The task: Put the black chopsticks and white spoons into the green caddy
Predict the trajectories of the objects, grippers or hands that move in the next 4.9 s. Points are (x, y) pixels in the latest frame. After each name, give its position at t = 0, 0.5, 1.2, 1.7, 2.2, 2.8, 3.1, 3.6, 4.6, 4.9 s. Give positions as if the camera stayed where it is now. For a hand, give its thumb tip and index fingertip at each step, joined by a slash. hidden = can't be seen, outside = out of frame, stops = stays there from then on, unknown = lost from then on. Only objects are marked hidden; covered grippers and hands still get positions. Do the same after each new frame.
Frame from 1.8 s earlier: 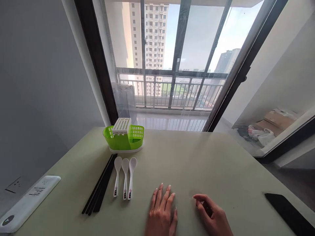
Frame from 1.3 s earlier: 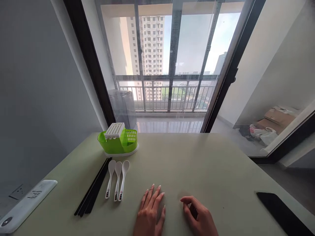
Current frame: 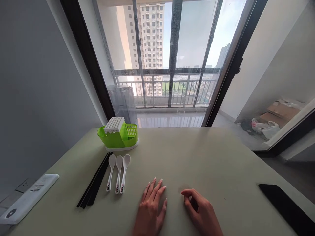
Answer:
bunch of black chopsticks: (96, 180) (96, 180) (96, 180) (96, 180) (94, 181) (92, 181) (93, 181) (94, 179) (121, 195) (137, 204)
left hand: (163, 201)/(168, 187) (163, 201)/(168, 187) (159, 204)/(165, 189) (112, 172)/(109, 162) (96, 184)/(89, 174) (92, 182)/(90, 173) (93, 182)/(91, 178) (95, 182)/(96, 181) unknown
right hand: (185, 197)/(182, 198) (185, 199)/(182, 199) (185, 200)/(182, 200) (187, 202)/(182, 201) (187, 202)/(183, 202) (188, 204)/(183, 202) stops

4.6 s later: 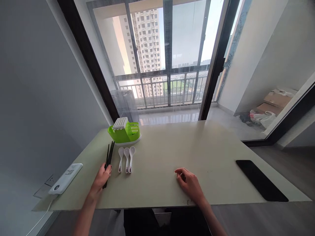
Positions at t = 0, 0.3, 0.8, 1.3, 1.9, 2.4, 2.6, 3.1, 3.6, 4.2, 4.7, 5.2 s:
bunch of black chopsticks: (130, 165) (138, 166) (159, 166) (160, 167) (165, 166) stops
bunch of white spoons: (127, 158) (127, 158) (127, 158) (127, 158) (127, 158) (127, 158) (127, 156) (140, 153) (167, 155) (173, 158) (172, 161) (172, 161)
right hand: (179, 174)/(175, 174) (179, 174)/(175, 173) (179, 174)/(175, 173) (177, 175)/(174, 170) (177, 176)/(172, 170) (179, 174)/(174, 169) (179, 174)/(175, 169) (178, 174)/(174, 170) (180, 172)/(177, 165) (183, 171)/(182, 161) (184, 171)/(182, 163) (184, 171)/(182, 164)

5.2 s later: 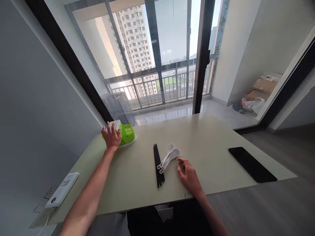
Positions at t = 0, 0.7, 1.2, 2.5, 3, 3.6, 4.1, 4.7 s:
green caddy with white rack: (119, 134) (136, 131) (158, 128) (172, 130) stops
left hand: (120, 129)/(114, 123) (138, 125)/(136, 121) (166, 121)/(161, 117) (162, 135)/(155, 125) (144, 147)/(142, 144) (156, 155)/(150, 146) (155, 155)/(150, 146) (141, 138)/(141, 139)

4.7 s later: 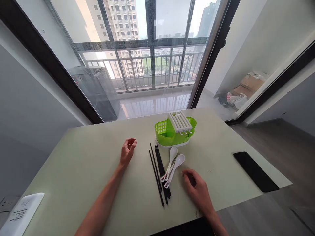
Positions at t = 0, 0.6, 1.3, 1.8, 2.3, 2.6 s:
pair of black chopsticks: (157, 176) (154, 175) (140, 164) (154, 158) (164, 149) (169, 139)
left hand: (137, 142)/(136, 141) (125, 144)/(119, 154) (117, 146)/(115, 155) (142, 152)/(139, 158) (151, 166)/(158, 172) (143, 155)/(154, 156)
right hand: (185, 175)/(182, 175) (153, 170)/(153, 167) (138, 167)/(140, 172) (150, 162)/(148, 163) (161, 149)/(161, 152) (173, 131)/(172, 135)

